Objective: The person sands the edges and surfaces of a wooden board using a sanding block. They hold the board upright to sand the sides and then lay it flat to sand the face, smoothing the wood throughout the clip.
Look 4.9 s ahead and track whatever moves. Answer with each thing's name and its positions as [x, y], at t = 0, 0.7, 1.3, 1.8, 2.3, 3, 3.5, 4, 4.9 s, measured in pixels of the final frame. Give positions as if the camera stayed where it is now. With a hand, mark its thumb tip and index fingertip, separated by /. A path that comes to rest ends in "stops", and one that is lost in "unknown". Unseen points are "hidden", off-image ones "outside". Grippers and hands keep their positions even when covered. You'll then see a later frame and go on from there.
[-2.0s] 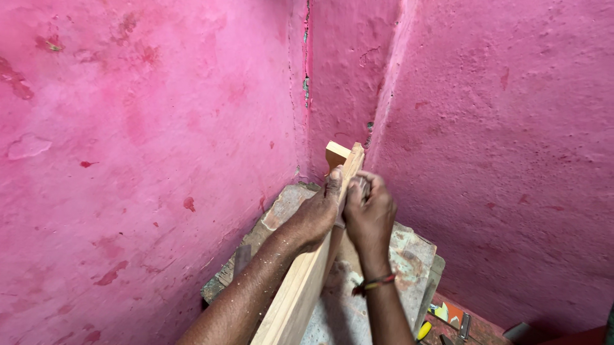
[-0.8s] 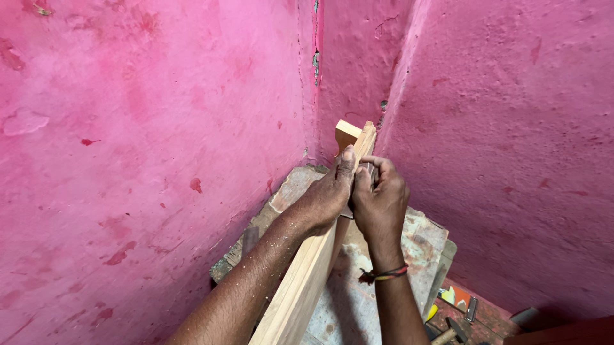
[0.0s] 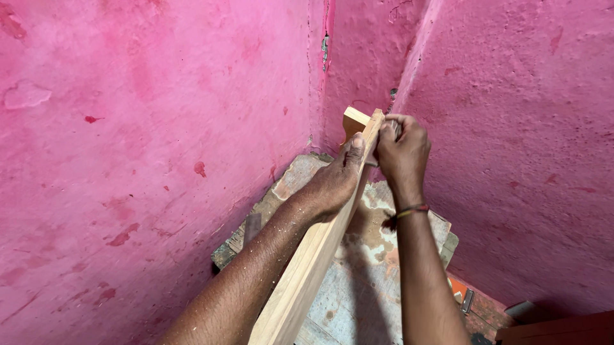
wooden board with two short legs: [327, 236] [329, 227] [330, 225] [326, 227] [323, 234] [321, 231] [332, 234] [335, 224] [339, 226]
sanding block: [379, 146] [379, 129] [370, 149] [368, 156] [349, 210] [328, 254] [349, 227] [306, 325] [310, 340]
left hand: [360, 143]/[354, 134] [351, 137]/[346, 131] [349, 138]/[346, 133] [345, 129]/[355, 130] [348, 130]/[353, 133] [343, 129]/[355, 126] [357, 129]/[364, 124] [352, 126]/[382, 130] [362, 122]/[375, 115]
right hand: [388, 125]/[387, 122] [387, 111]/[388, 105] [380, 131]/[379, 127] [376, 135]/[378, 131] [357, 190]/[360, 179] [333, 239]/[332, 227] [354, 206]/[357, 196] [307, 307]/[312, 285] [314, 326]/[320, 301]

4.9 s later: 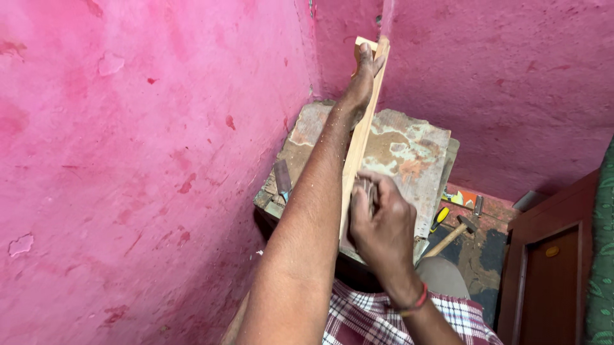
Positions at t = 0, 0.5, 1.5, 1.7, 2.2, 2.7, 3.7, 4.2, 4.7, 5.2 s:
sanding block: [361, 201] [366, 211] [361, 210] [364, 195] [360, 215] [360, 225] [360, 224] [366, 209] [373, 198] [354, 228]
left hand: [364, 43]/[372, 42] [384, 100]/[378, 66] [333, 184]/[348, 159] [332, 184]/[349, 159] [332, 185]/[351, 156] [332, 187]/[353, 157] stops
right hand: [362, 189]/[362, 174] [369, 185]/[373, 168] [370, 182]/[376, 171] [368, 166]/[378, 155] [365, 189]/[378, 179] [369, 199]/[376, 197] [369, 194]/[380, 193] [372, 182]/[383, 183] [383, 172]/[393, 160] [359, 204]/[368, 191]

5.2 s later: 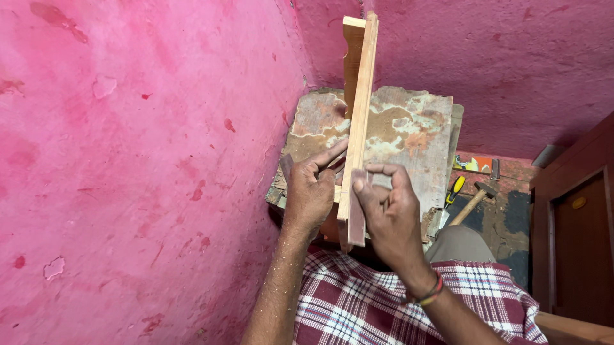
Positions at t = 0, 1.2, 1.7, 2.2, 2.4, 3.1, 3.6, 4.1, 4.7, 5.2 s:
wooden board with two short legs: [359, 127] [357, 132] [355, 127] [357, 128] [356, 125] [356, 123] [354, 123] [358, 126] [361, 114] [358, 115]
sanding block: [357, 209] [363, 151] [364, 134] [364, 123] [357, 153] [359, 159] [360, 150] [367, 116] [372, 69] [370, 49]
left hand: [334, 172]/[349, 140] [330, 174]/[346, 143] [328, 174]/[344, 143] [327, 178]/[344, 144] [327, 175]/[343, 141] [327, 175]/[344, 143] [329, 175]/[345, 143] [362, 157]/[347, 126] [366, 161]/[339, 99] [365, 160]/[336, 101]
right hand: [358, 184]/[365, 170] [364, 130]/[374, 124] [365, 109]/[374, 107] [367, 100]/[376, 94] [361, 130]/[370, 123] [361, 135]/[369, 126] [363, 121]/[370, 114] [368, 94]/[376, 86] [374, 46]/[383, 41] [372, 24]/[377, 20]

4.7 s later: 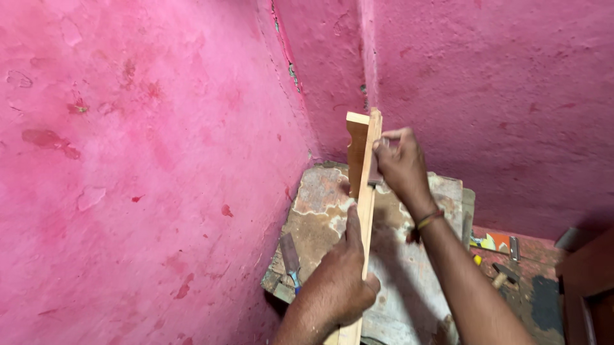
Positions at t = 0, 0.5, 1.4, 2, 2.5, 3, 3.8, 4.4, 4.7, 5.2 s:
wooden board with two short legs: [364, 226] [361, 226] [363, 223] [360, 225] [361, 223] [360, 226] [360, 232] [358, 240] [383, 229] [391, 206]
sanding block: [377, 165] [376, 144] [381, 123] [373, 189] [378, 121] [377, 168] [381, 135] [371, 238] [452, 196] [519, 166]
left hand: [370, 282]/[341, 206] [368, 280]/[338, 207] [365, 282]/[341, 211] [361, 280]/[338, 206] [365, 280]/[336, 208] [365, 278]/[339, 206] [365, 285]/[339, 208] [368, 277]/[342, 201] [382, 265]/[377, 194] [384, 235]/[396, 169]
right hand: [379, 145]/[388, 138] [376, 123]/[382, 118] [380, 104]/[389, 100] [371, 165]/[377, 161] [377, 102]/[384, 99] [374, 147]/[380, 143] [379, 116]/[388, 110] [371, 212]/[378, 202] [463, 187]/[457, 184] [510, 159]/[506, 160]

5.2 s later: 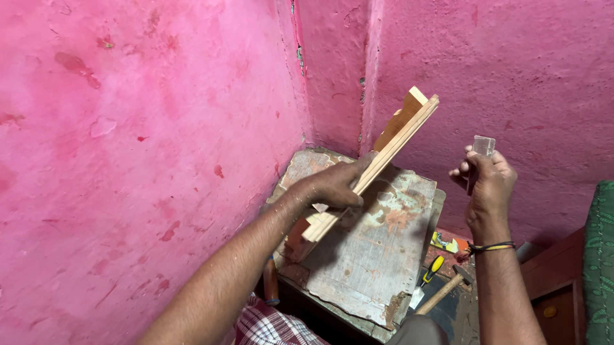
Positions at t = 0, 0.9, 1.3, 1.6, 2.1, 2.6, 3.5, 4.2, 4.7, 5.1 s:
wooden board with two short legs: [366, 180] [356, 169] [357, 172] [359, 174] [358, 179] [359, 192] [356, 183] [360, 174] [360, 173] [372, 182]
sanding block: [481, 158] [445, 115] [457, 120] [472, 135] [479, 160] [488, 190] [473, 190] [462, 211] [455, 213] [472, 214]
left hand: [357, 205]/[377, 148] [327, 175]/[356, 137] [334, 169]/[342, 145] [329, 172]/[338, 148] [320, 166]/[319, 149] [317, 162]/[313, 148] [366, 157]/[344, 137] [375, 142]/[349, 123] [380, 141]/[352, 122] [394, 140]/[362, 133]
right hand: [475, 151]/[471, 152] [424, 122]/[439, 112] [430, 126]/[448, 117] [440, 140]/[457, 136] [440, 162]/[461, 161] [442, 189]/[460, 185] [439, 184]/[460, 181] [439, 216]/[446, 208] [435, 207]/[442, 208] [454, 205]/[462, 229]

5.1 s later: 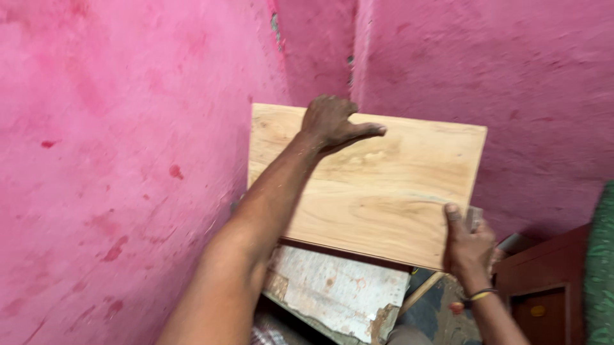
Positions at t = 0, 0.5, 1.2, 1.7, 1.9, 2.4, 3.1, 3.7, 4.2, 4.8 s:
wooden board with two short legs: [360, 184] [352, 201] [330, 224] [325, 232] [327, 230] [323, 232] [322, 230] [316, 223] [305, 226] [320, 225]
sanding block: [473, 219] [467, 227] [436, 236] [438, 237] [436, 236] [438, 232] [385, 192] [217, 238] [219, 232] [222, 235]
left hand: [384, 136]/[346, 128] [375, 147]/[337, 143] [344, 169]/[311, 174] [343, 176]/[313, 179] [343, 176]/[318, 176] [337, 174]/[320, 170] [238, 267]/[214, 275] [235, 270]/[225, 286] [241, 285]/[220, 285] [249, 282]/[243, 287]
right hand: [452, 209]/[460, 236] [449, 214]/[460, 249] [418, 225]/[432, 255] [420, 226]/[430, 257] [419, 225]/[430, 257] [427, 222]/[430, 254] [363, 193]/[378, 198] [217, 246]/[218, 235] [225, 239]/[233, 229] [227, 243]/[235, 233]

